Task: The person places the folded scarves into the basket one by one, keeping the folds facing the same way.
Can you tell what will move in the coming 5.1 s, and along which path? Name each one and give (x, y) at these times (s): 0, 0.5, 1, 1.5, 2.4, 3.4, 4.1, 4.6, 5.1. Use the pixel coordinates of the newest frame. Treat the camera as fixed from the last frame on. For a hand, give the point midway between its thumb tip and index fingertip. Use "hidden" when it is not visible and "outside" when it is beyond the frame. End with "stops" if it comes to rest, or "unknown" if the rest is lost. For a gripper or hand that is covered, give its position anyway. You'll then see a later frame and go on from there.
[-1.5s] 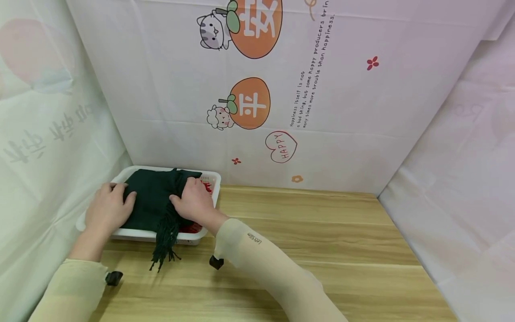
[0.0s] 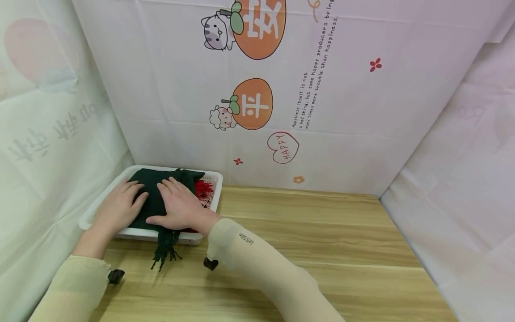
left hand: (151, 189) (151, 191) (151, 193) (151, 196) (156, 199) (159, 208) stops
right hand: (158, 201) (163, 205) (172, 207) (178, 208) (184, 206) (185, 210) stops

